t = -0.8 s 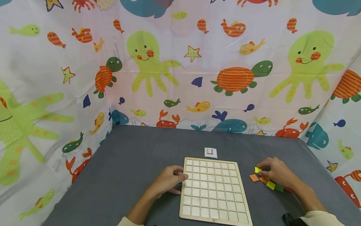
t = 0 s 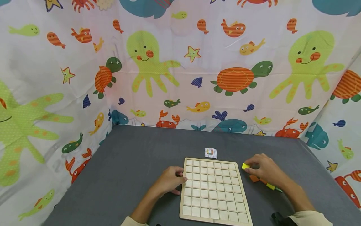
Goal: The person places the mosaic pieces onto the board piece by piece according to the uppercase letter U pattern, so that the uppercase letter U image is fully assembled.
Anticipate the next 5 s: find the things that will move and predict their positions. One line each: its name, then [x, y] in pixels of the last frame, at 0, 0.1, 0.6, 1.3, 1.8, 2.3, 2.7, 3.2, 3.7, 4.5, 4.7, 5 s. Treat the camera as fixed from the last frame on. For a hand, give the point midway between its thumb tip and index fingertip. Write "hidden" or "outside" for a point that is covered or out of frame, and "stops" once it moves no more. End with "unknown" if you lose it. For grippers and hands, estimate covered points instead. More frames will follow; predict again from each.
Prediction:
yellow square tile: [245, 166] [242, 165] [224, 163] [209, 164] [201, 167] [197, 168] stops
right hand: [244, 167] [240, 167] [224, 163] [209, 164] [201, 167] [198, 169] [198, 168] [197, 169] [198, 169] [226, 166] [231, 165] [240, 164]

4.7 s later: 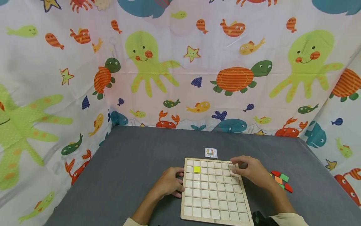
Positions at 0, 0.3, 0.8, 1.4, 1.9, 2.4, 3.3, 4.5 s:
yellow square tile: [267, 175] [267, 175] [267, 175] [267, 175] [265, 173] [264, 172] [247, 167] [223, 171]
right hand: [231, 165] [241, 164] [256, 162] [268, 170] [264, 171] [264, 170] [247, 166] [225, 169]

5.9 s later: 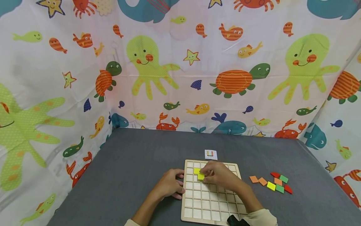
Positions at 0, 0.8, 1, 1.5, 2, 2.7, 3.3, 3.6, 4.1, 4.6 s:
right hand: [202, 175] [198, 176] [198, 176] [203, 174] [220, 174] [243, 176] [261, 179] [265, 181] [269, 184] [270, 185]

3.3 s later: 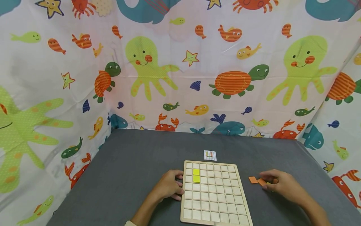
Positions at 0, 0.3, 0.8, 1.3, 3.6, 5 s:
yellow square tile: [270, 186] [270, 186] [271, 186] [271, 186] [211, 181] [197, 186]
right hand: [260, 179] [264, 181] [268, 184] [269, 185] [211, 179] [198, 185]

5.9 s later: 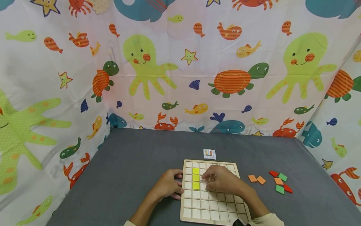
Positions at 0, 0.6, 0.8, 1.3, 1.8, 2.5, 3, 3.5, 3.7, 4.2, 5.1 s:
red quarter-circle tile: [274, 174] [274, 174] [274, 174] [274, 174] hidden hidden [273, 173] [269, 172] [267, 171] [265, 171] [253, 169]
right hand: [204, 182] [218, 176] [224, 173] [238, 167] [251, 165] [269, 167] [271, 170] [266, 169] [264, 169] [263, 169] [250, 168]

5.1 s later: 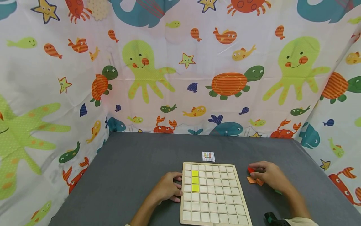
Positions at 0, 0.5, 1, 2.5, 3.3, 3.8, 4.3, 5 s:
red quarter-circle tile: [251, 170] [236, 171] [222, 175] [197, 197] stops
right hand: [249, 170] [234, 170] [222, 173] [196, 197] [196, 195] [201, 189] [214, 176] [241, 165]

